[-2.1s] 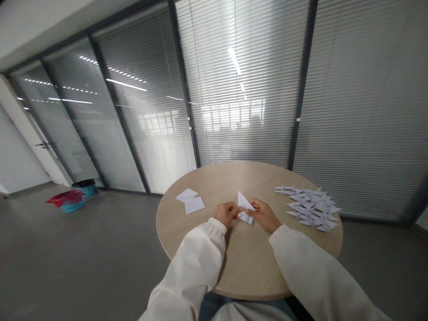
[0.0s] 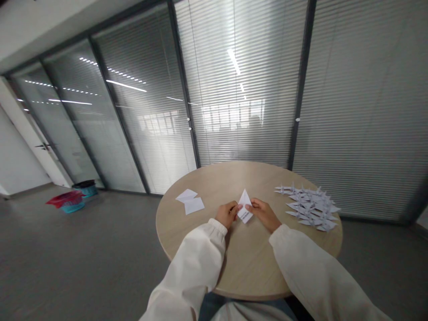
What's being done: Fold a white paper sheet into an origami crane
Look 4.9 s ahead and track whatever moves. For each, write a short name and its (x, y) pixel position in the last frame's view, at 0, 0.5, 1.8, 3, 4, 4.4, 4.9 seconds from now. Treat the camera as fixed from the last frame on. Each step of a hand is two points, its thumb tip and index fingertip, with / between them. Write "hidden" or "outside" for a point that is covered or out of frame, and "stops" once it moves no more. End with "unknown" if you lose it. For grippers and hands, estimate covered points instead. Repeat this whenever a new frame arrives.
white folded origami paper with printed text: (245, 208) (246, 210) (245, 218) (245, 226) (244, 224) (243, 218) (243, 216)
left hand: (241, 205)/(238, 216) (243, 206)/(240, 217) (244, 207)/(240, 216) (248, 214)/(243, 222) (249, 216)/(241, 223) (246, 211)/(239, 220) (244, 207)/(239, 217)

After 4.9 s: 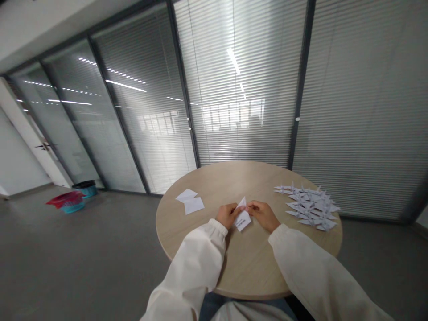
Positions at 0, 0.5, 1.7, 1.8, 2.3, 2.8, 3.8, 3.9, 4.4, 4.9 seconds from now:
white folded origami paper with printed text: (243, 216) (240, 209) (245, 202) (245, 202) (242, 203) (243, 212) (239, 206) (238, 206) (243, 209) (242, 210)
left hand: (244, 207)/(239, 217) (239, 203)/(234, 213) (238, 207)/(240, 193) (238, 206)/(239, 193) (236, 201)/(238, 198) (240, 206)/(238, 211) (234, 198)/(231, 205) (233, 198)/(231, 203) (239, 203)/(237, 204) (238, 202)/(238, 203)
right hand: (246, 209)/(245, 211) (244, 210)/(243, 211) (251, 203)/(248, 205) (251, 203)/(248, 205) (248, 206)/(245, 206) (247, 207)/(247, 205) (246, 210)/(245, 205) (246, 210)/(244, 206) (249, 204)/(248, 200) (249, 206)/(245, 197)

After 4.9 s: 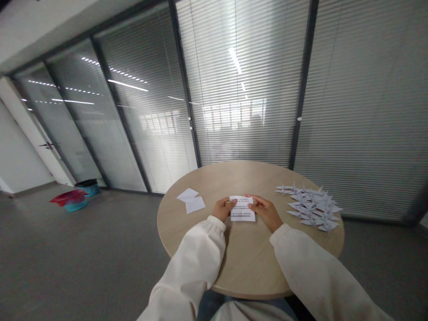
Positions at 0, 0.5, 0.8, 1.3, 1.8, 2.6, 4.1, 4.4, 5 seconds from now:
right hand: (249, 205)/(246, 196) (250, 204)/(244, 199) (250, 205)/(243, 201) (249, 206)/(242, 201) (250, 205)/(243, 201) (247, 210)/(239, 208) (243, 211)/(242, 216) stops

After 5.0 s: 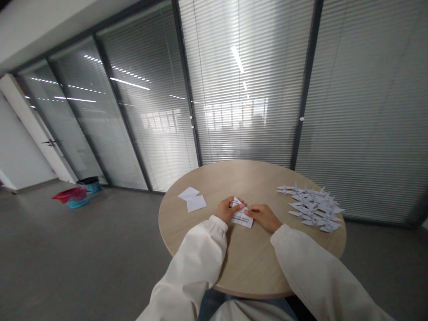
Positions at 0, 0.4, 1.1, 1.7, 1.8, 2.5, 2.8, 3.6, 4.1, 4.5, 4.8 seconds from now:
white folded origami paper with printed text: (241, 215) (242, 215) (244, 218) (245, 220) (246, 220) (246, 221) (245, 222) (245, 224) (243, 220) stops

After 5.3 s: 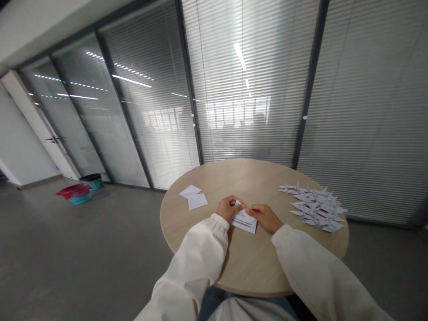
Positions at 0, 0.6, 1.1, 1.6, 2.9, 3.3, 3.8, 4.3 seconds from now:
left hand: (247, 206)/(242, 205) (244, 204)/(240, 198) (244, 205)/(240, 199) (246, 206)/(240, 198) (243, 204)/(238, 197) (241, 202)/(237, 197) (242, 203)/(238, 198) (245, 207)/(242, 201)

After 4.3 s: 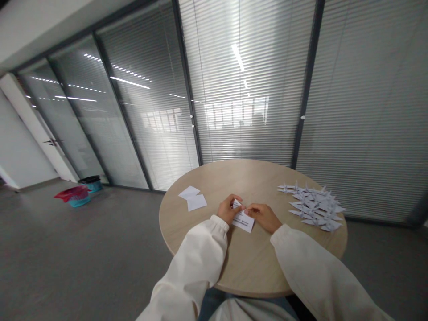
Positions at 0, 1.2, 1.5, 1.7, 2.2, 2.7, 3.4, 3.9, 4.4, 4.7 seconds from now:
left hand: (244, 208)/(241, 202) (244, 207)/(241, 203) (245, 206)/(242, 204) (244, 206)/(242, 204) (243, 203)/(242, 203) (243, 202)/(243, 202) (241, 200)/(243, 201) (244, 206)/(242, 200) (241, 201)/(242, 201) (241, 201)/(242, 199)

